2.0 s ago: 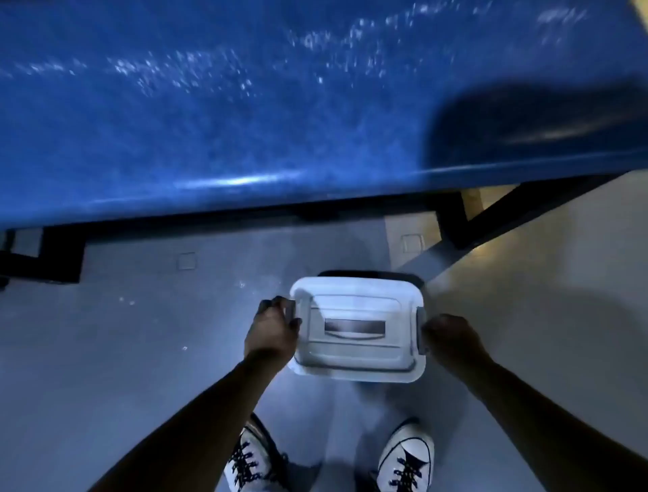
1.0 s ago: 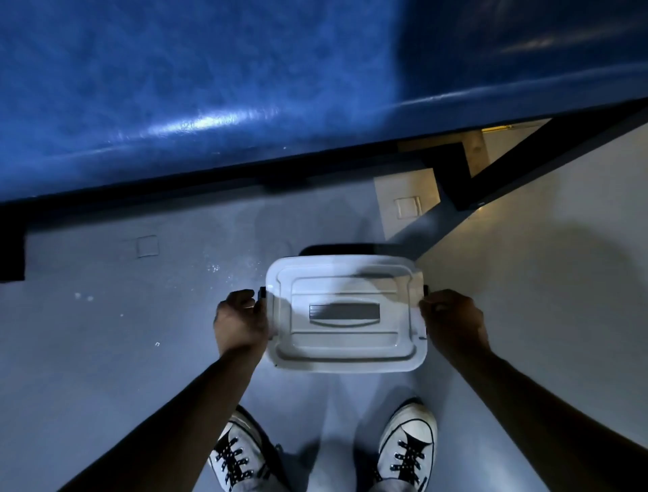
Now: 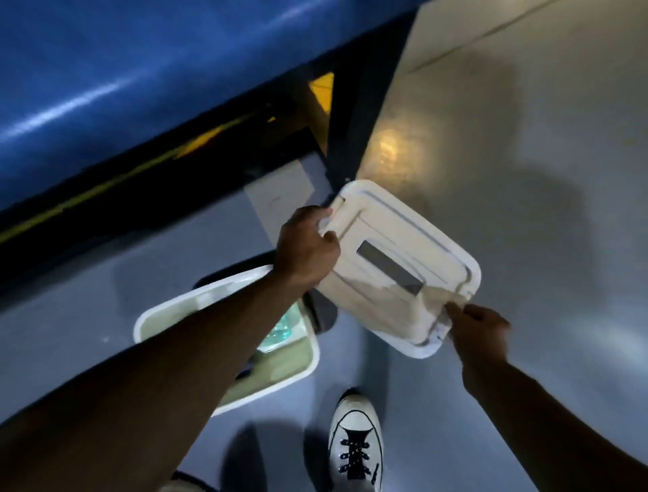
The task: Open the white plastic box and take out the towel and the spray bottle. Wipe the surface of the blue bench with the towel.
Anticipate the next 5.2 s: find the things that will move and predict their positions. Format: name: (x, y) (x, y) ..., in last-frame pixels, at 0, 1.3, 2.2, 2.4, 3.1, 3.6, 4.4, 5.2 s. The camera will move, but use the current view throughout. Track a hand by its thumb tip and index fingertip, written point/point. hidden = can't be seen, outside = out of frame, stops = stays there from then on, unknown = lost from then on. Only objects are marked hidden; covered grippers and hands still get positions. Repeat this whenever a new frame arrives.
white plastic box lid with gray handle: (393, 269) (392, 280) (392, 280) (392, 280) (392, 280) (392, 280) (398, 283) (230, 325)
blue towel: (245, 369) (215, 344) (227, 334) (210, 357) (301, 414) (299, 425) stops
green translucent spray bottle: (278, 330) (241, 332) (248, 337) (258, 358) (344, 408) (350, 408) stops
left hand: (328, 233)/(328, 210) (208, 355)/(201, 340) (221, 359)/(220, 331) (208, 390)/(196, 369) (300, 450)/(286, 421) (328, 356)/(326, 343) (358, 268)/(341, 244) (148, 356)/(146, 365)
right hand: (446, 309)/(444, 317) (257, 347)/(247, 314) (236, 370)/(250, 314) (241, 392)/(266, 328) (341, 431)/(348, 388) (386, 404)/(397, 368) (434, 322)/(436, 329) (307, 312)/(323, 302)

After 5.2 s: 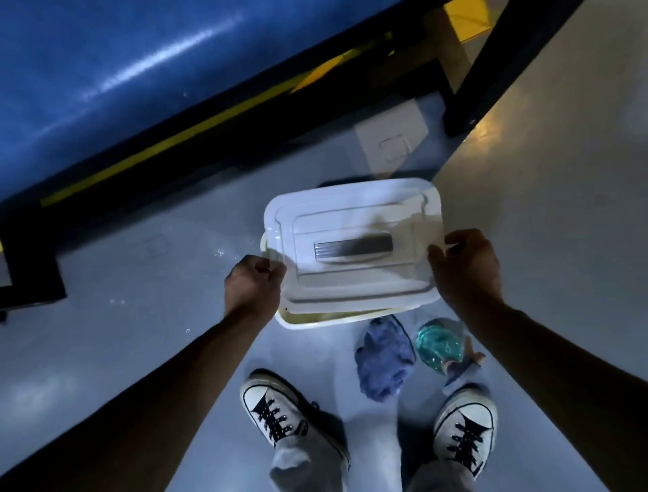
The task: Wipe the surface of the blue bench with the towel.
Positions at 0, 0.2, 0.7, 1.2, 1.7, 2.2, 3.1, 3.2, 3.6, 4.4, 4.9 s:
white plastic box lid with gray handle: (353, 246) (341, 262) (340, 264) (337, 256) stops
blue towel: (385, 357) (385, 357) (385, 357) (385, 357) (368, 360) (251, 377) outside outside outside outside outside
left hand: (282, 260)/(277, 269) (275, 279)/(271, 288) (278, 288)/(276, 291) (278, 308)/(279, 304) (269, 309)/(271, 303) (31, 379)/(12, 390) outside outside outside outside outside
right hand: (432, 246)/(446, 239) (414, 259)/(425, 253) (412, 259)/(424, 249) (380, 350)/(381, 338) (373, 368)/(371, 350) (223, 406)/(214, 364) outside outside outside outside outside

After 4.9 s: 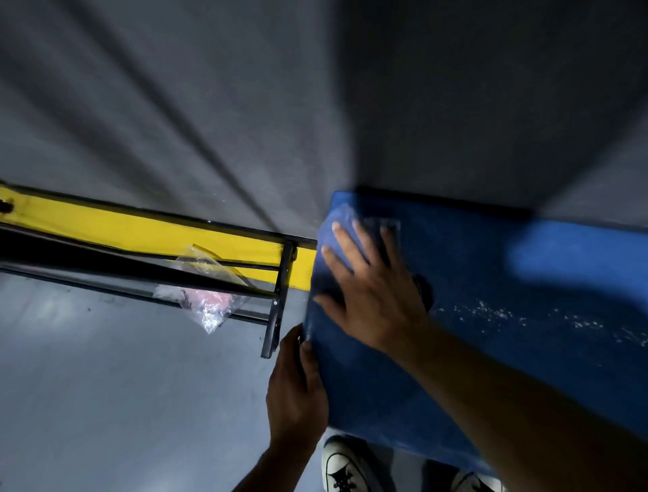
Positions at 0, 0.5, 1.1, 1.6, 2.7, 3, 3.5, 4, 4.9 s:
blue towel: (367, 254) (436, 277) (471, 353) (488, 249) (611, 375) (622, 288) outside outside outside
left hand: (302, 341)/(312, 327) (308, 338)/(307, 310) (379, 334)/(369, 287) (373, 333)/(370, 292) (480, 355)/(460, 305) (483, 356)/(464, 306) (494, 361)/(464, 309) (639, 412)/(611, 357) (642, 410)/(614, 356)
right hand: (324, 291)/(335, 251) (387, 295)/(409, 262) (427, 399)/(413, 344) (448, 270)/(454, 230) (567, 418)/(533, 364) (572, 306)/(554, 266) (644, 392)/(645, 339) outside outside

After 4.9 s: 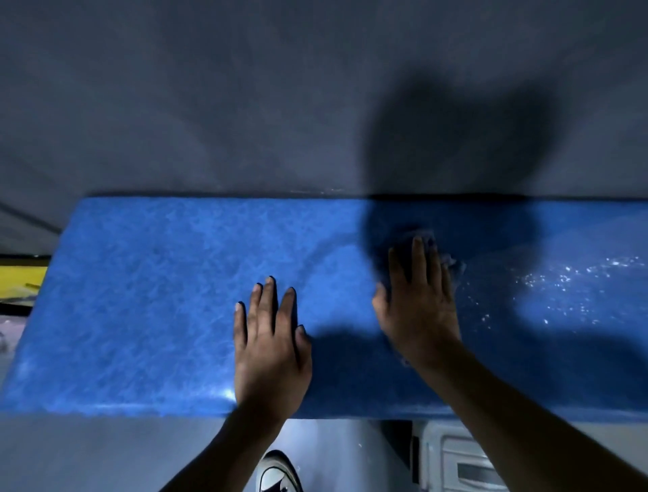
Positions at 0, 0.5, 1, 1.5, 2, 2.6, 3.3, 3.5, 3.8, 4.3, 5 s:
blue towel: (420, 279) (477, 359) (458, 275) (504, 282) (568, 351) (545, 233) outside outside (637, 257) outside outside
left hand: (294, 329)/(284, 293) (370, 328)/(363, 294) (389, 328)/(379, 294) (394, 328)/(382, 293) (503, 337)/(488, 300) (488, 341)/(480, 302) (570, 333)/(551, 296) (602, 328)/(580, 293) (596, 328)/(577, 295) (601, 331)/(576, 296) outside/(645, 299)
right hand: (384, 293)/(400, 257) (445, 399)/(438, 349) (454, 299)/(423, 265) (471, 295)/(468, 259) (544, 393)/(530, 340) (526, 247)/(514, 215) (645, 400)/(626, 349) outside/(615, 324) (626, 274)/(589, 237) outside outside

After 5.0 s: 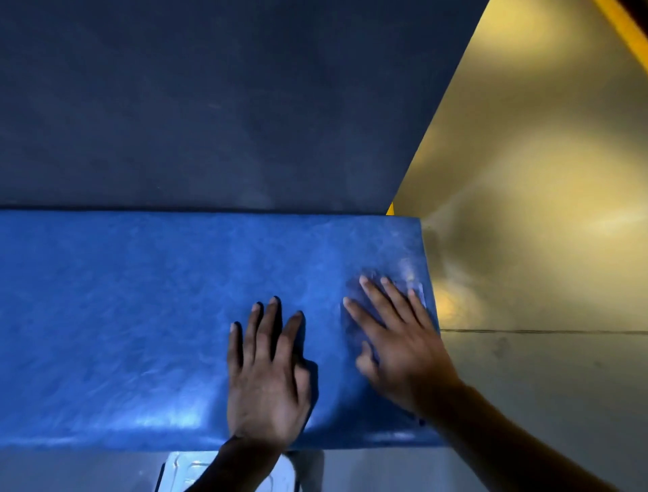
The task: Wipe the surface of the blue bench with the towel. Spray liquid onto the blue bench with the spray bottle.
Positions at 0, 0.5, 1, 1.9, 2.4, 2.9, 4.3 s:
blue towel: (391, 320) (402, 273) (437, 441) outside outside outside outside
left hand: (297, 364)/(293, 317) (297, 361)/(292, 317) (298, 368)/(292, 321) outside outside outside unknown
right hand: (366, 349)/(352, 302) (385, 255)/(410, 229) (433, 432)/(433, 419) outside outside outside unknown

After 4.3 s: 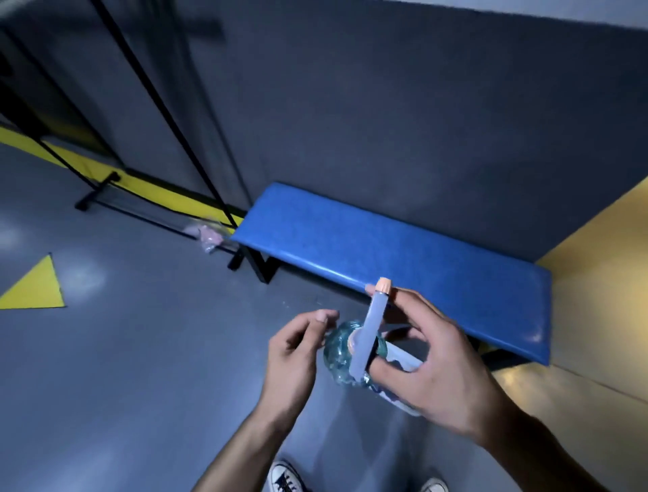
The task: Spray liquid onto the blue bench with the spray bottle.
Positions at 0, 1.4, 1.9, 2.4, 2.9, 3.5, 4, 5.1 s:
green translucent spray bottle: (355, 348) (244, 277) (245, 273) (254, 295) (269, 305) (310, 333) (341, 347) (438, 378)
left hand: (322, 313)/(340, 318) (205, 232)/(223, 249) (208, 230)/(223, 242) (225, 247)/(239, 270) (247, 259)/(255, 275) (294, 283)/(302, 301) (331, 302)/(339, 318) unknown
right hand: (367, 358)/(366, 291) (210, 207)/(218, 213) (213, 203)/(219, 211) (231, 223)/(227, 227) (260, 231)/(258, 241) (312, 257)/(316, 264) (352, 271)/(350, 284) (477, 315)/(474, 322)

